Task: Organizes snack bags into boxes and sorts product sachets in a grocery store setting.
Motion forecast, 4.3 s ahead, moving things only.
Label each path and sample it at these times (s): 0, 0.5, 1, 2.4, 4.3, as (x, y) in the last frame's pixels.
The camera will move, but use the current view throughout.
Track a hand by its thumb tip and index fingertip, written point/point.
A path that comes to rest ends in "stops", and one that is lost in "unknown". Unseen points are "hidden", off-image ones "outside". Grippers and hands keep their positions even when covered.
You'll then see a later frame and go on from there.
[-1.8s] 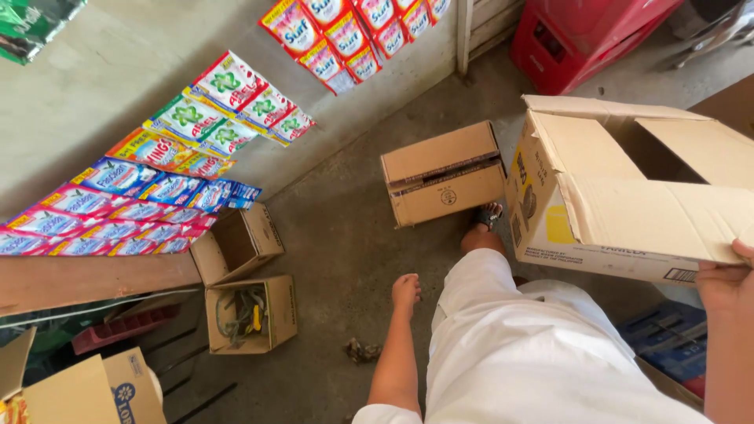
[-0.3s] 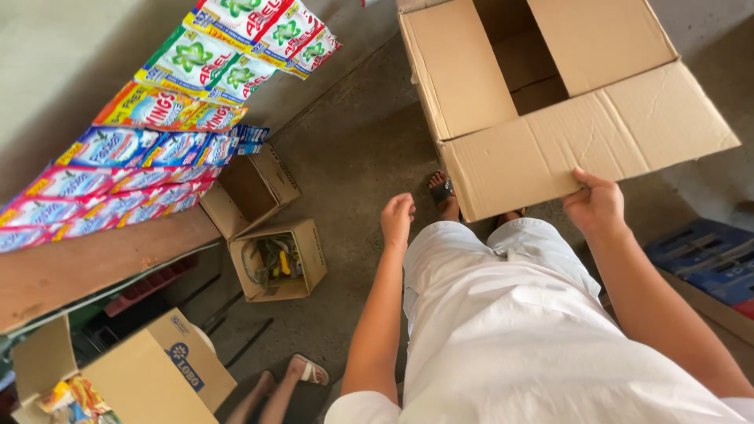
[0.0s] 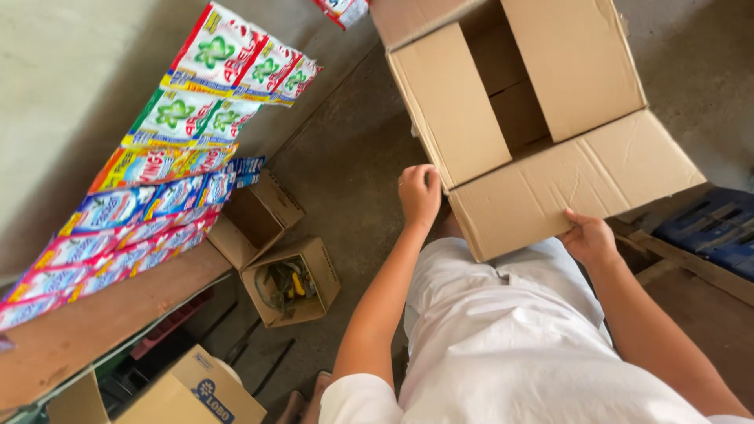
large brown cardboard box: (524, 112) (518, 103) (514, 84) (509, 83) (510, 45)
left hand: (436, 171)/(432, 170) (516, 145)/(509, 129) (528, 149)/(510, 137) (460, 173)/(421, 163) (410, 271)/(398, 258)
right hand: (570, 208)/(566, 202) (554, 210)/(581, 212) (550, 148)/(570, 157) (667, 54)/(702, 32) unknown

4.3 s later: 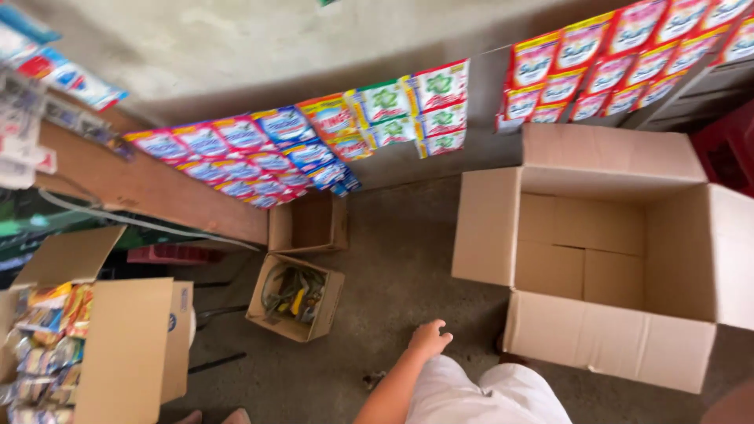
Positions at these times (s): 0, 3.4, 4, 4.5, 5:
green Palmolive sachet strip: hidden hidden hidden (353, 145) (416, 192)
left hand: (449, 337)/(441, 321) (296, 269)/(297, 274) (308, 216)/(313, 219) (323, 133)/(361, 153) (382, 147)/(400, 144)

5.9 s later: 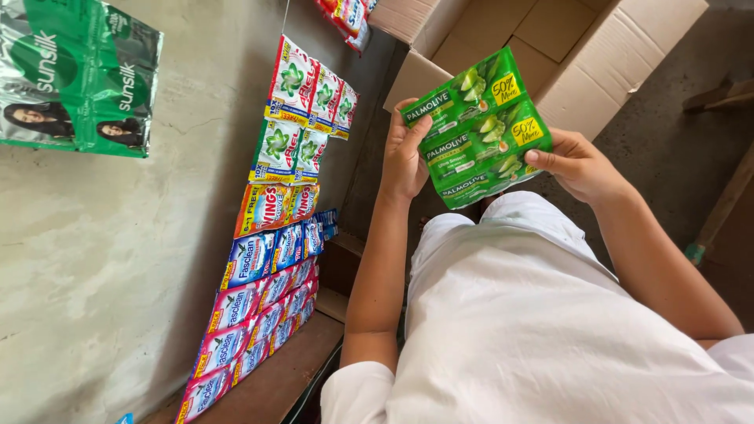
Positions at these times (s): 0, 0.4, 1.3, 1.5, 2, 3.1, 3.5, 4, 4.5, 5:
green Palmolive sachet strip: (477, 130) (501, 131) (476, 124) (479, 129) (496, 138) (490, 122) (505, 109) (536, 88) (531, 95) (503, 105)
left hand: (425, 119)/(420, 103) (449, 131)/(454, 113) (425, 119)/(433, 97) (420, 112)/(425, 86) (445, 126)/(455, 108) (451, 123)/(443, 98) (467, 107)/(464, 86) (495, 99)/(494, 83) (483, 107)/(485, 91) (464, 112)/(463, 96)
right hand: (531, 154)/(511, 144) (548, 123)/(534, 117) (535, 130)/(527, 123) (530, 147)/(522, 138) (543, 123)/(541, 116) (559, 121)/(564, 96) (558, 118)/(559, 104) (588, 85)/(595, 72) (564, 78)/(581, 71) (549, 94)/(544, 91)

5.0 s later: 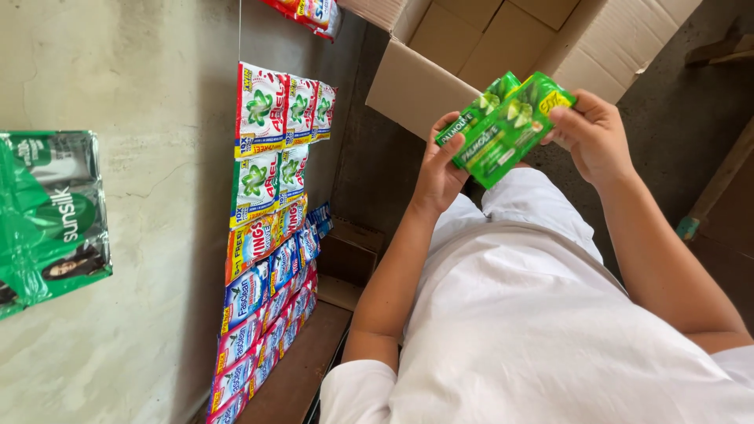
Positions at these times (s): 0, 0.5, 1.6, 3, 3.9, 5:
green Palmolive sachet strip: (504, 127) (534, 95) outside outside (428, 43) (420, 32)
left hand: (460, 139)/(457, 114) (505, 105)/(493, 76) (542, 65)/(497, 12) (463, 101)/(464, 103) (478, 184)/(477, 183) (451, 184)/(451, 184)
right hand: (556, 114)/(551, 110) (554, 81)/(574, 57) outside outside (444, 49)/(453, 42) (497, 49)/(496, 51)

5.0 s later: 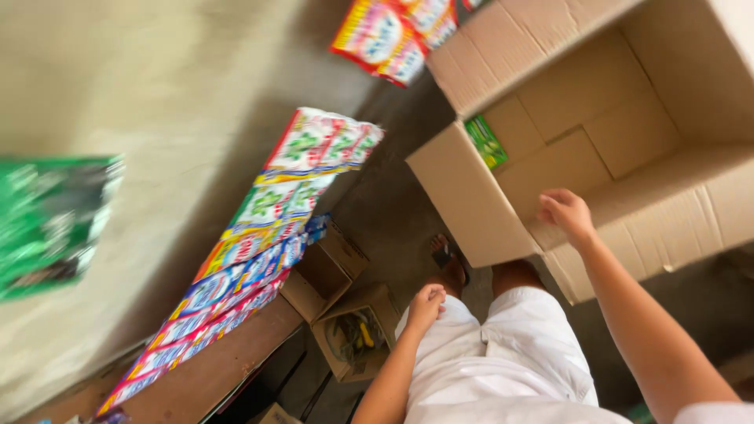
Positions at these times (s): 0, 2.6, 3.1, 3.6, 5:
pink Palmolive sachet strip: hidden hidden hidden (239, 385) (458, 316)

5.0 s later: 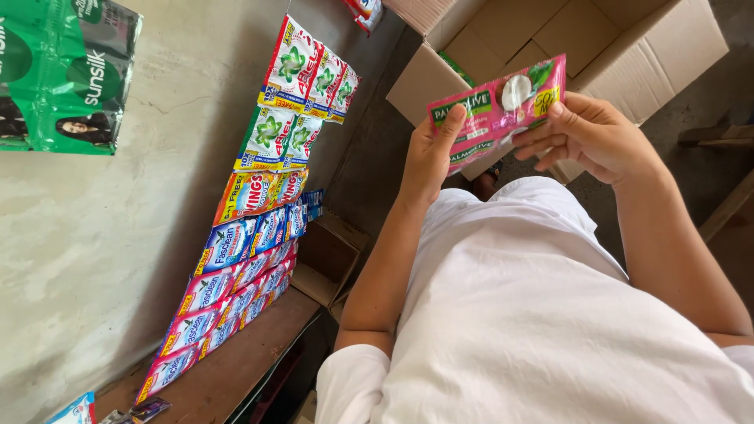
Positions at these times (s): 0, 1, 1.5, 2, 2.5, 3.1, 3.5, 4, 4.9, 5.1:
pink Palmolive sachet strip: (497, 114) (502, 93) (524, 114) (532, 106) (511, 100) (519, 98) (537, 125) (540, 119) (500, 36) (483, 41)
left hand: (453, 111)/(471, 110) (483, 142)/(460, 91) (485, 135)/(471, 105) (444, 115)/(452, 115) (452, 105)/(458, 79) (503, 150)/(472, 78) (508, 154)/(496, 127) (509, 134)/(509, 121) (462, 156)/(460, 159) (459, 175)/(458, 179)
right hand: (555, 106)/(529, 113) (562, 113)/(573, 89) (554, 117)/(572, 102) (577, 98)/(587, 95) (567, 122)/(574, 118) (571, 107)/(577, 100) (580, 106)/(589, 104) (581, 100)/(586, 92) (523, 41)/(528, 37) (500, 47)/(506, 46)

